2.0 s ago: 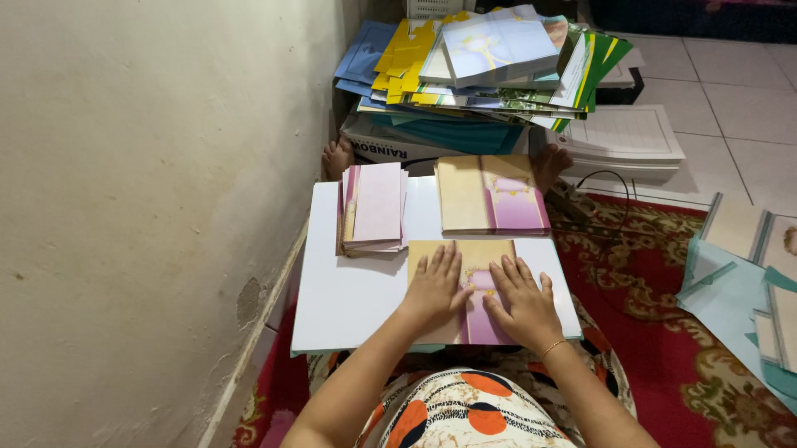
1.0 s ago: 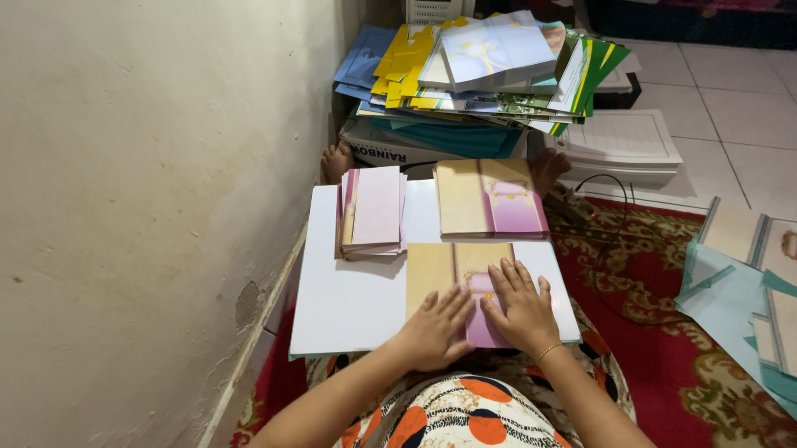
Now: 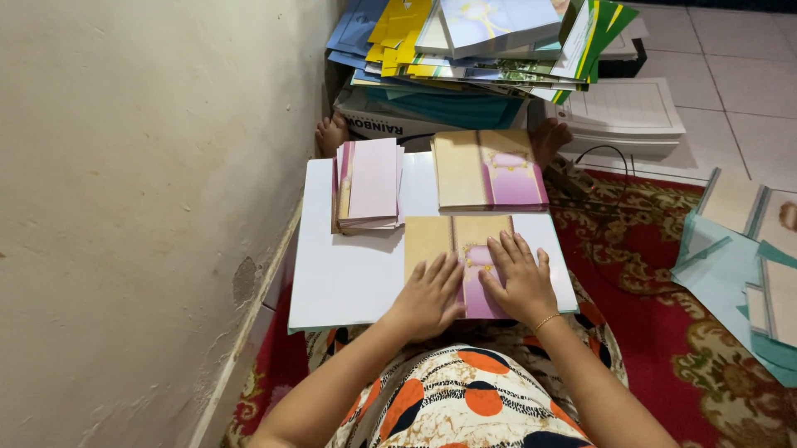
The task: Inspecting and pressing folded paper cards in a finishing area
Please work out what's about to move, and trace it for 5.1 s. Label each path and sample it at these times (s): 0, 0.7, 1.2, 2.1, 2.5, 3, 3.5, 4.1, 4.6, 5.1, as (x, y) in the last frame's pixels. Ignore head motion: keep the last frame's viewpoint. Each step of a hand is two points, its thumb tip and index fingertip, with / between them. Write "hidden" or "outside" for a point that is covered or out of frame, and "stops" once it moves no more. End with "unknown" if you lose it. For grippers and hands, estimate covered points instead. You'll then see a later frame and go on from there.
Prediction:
left hand: (468, 307)/(463, 266) (473, 287)/(467, 249) (480, 313)/(475, 268) (441, 322)/(435, 280) (474, 266)/(462, 229) (472, 272)/(466, 232) (476, 306)/(477, 260) (433, 342)/(435, 293) (484, 279)/(470, 233) (480, 325)/(478, 275)

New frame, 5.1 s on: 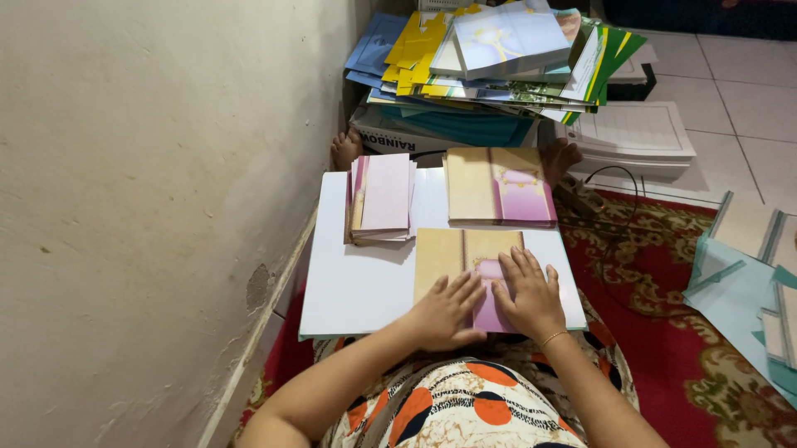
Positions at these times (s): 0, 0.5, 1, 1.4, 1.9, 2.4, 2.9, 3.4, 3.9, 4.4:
left hand: (487, 339)/(486, 289) (489, 348)/(488, 296) (495, 289)/(482, 250) (438, 328)/(417, 285) (467, 301)/(451, 264) (464, 301)/(440, 261) (463, 301)/(439, 261) (447, 293)/(431, 256) (435, 337)/(414, 297) (433, 335)/(422, 305)
right hand: (493, 283)/(499, 256) (493, 283)/(499, 257) (493, 285)/(499, 256) (509, 280)/(506, 266) (466, 292)/(472, 265) (466, 293)/(490, 262) (465, 293)/(483, 262) (503, 289)/(513, 261) (501, 341)/(520, 301) (515, 341)/(527, 309)

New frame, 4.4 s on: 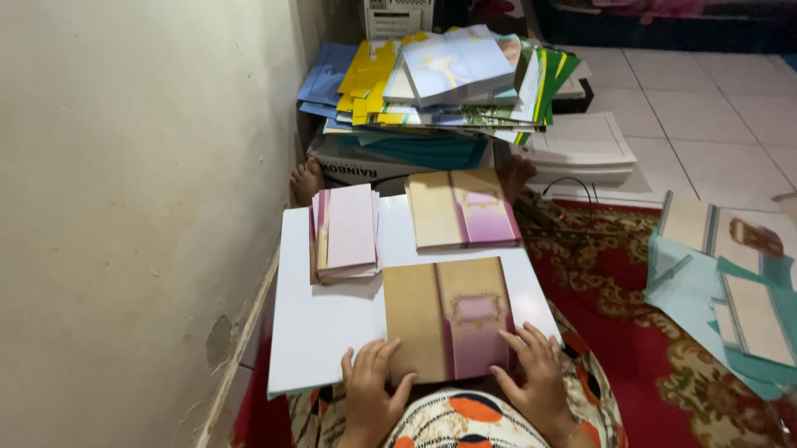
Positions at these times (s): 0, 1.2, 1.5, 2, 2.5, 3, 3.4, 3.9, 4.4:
beige and pink folded card: (450, 319) (457, 213) stops
beige and pink folded card: (346, 227) (346, 227) (346, 227) (346, 227) (402, 301) (437, 312) (450, 334) (425, 326) (470, 312)
left hand: (412, 374)/(398, 343) (448, 248)/(417, 221) (447, 253)/(421, 222) (411, 255)/(383, 227) (398, 345)/(406, 320) (396, 345)/(399, 331) (412, 354)/(426, 343) (409, 356)/(386, 331) (420, 359)/(362, 322)
right hand: (495, 368)/(502, 334) (496, 231)/(507, 212) (500, 229)/(506, 212) (494, 226)/(497, 212) (427, 310)/(431, 286) (466, 324)/(474, 294) (464, 329)/(451, 318) (475, 347)/(470, 333) (504, 322)/(512, 299)

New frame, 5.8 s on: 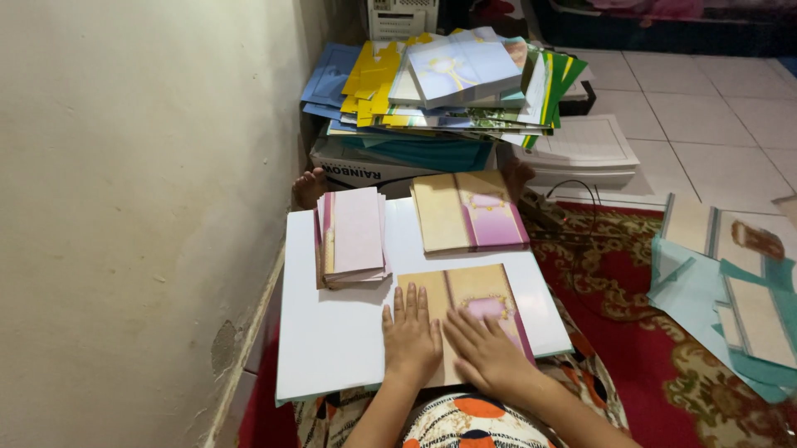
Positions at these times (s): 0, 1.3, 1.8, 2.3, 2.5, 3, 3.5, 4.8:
right hand: (453, 362)/(442, 322) (451, 361)/(437, 325) (459, 368)/(443, 334) (461, 366)/(448, 327) (438, 303)/(436, 272) (439, 306)/(438, 275) (446, 344)/(437, 310) (437, 300)/(434, 273)

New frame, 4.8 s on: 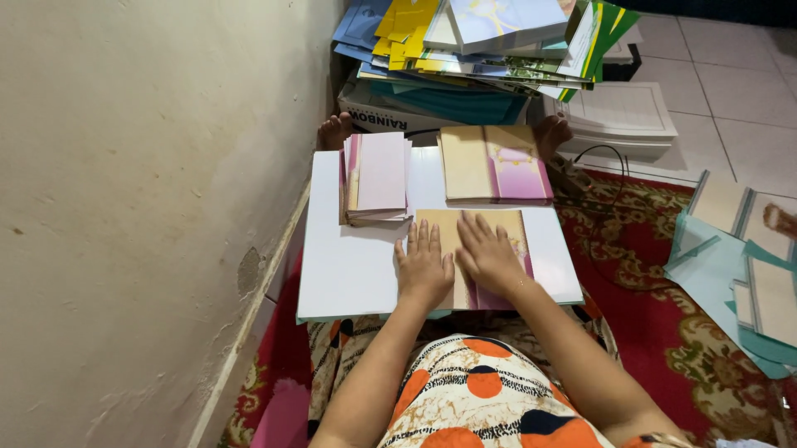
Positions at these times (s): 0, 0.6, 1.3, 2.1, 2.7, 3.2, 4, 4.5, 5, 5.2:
left hand: (450, 256)/(436, 229) (452, 258)/(436, 228) (451, 258)/(437, 229) (448, 255)/(435, 227) (449, 254)/(435, 227) (448, 255)/(433, 225) (449, 252)/(436, 224) (489, 308)/(491, 265) (486, 318)/(494, 273) (481, 289)/(490, 247)
right hand: (456, 248)/(455, 222) (454, 260)/(455, 232) (456, 271)/(452, 241) (453, 243)/(454, 217) (452, 244)/(451, 217) (471, 292)/(458, 261) (521, 285)/(525, 254) (504, 259)/(508, 232) stops

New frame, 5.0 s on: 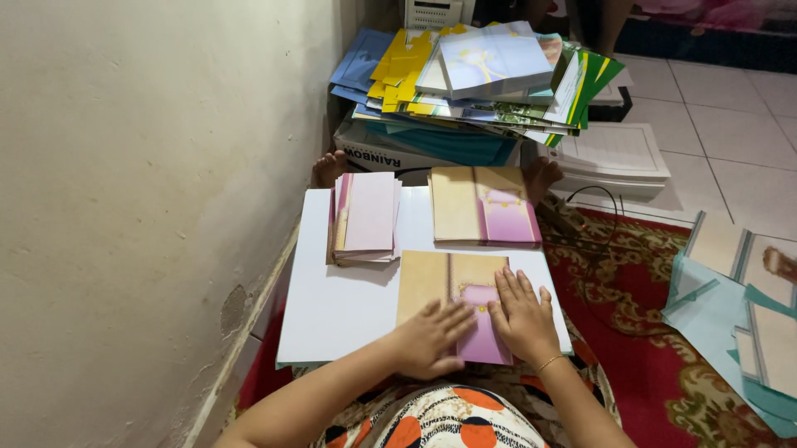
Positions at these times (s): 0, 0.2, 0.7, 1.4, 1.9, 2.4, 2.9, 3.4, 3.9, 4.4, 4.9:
left hand: (466, 366)/(476, 318) (462, 335)/(473, 291) (465, 334)/(474, 290) (470, 328)/(464, 277) (473, 312)/(460, 265) (480, 299)/(461, 258) (413, 353)/(397, 311) (475, 291)/(454, 255) (463, 318)/(441, 279) (502, 347)/(482, 296) (476, 362)/(477, 311)

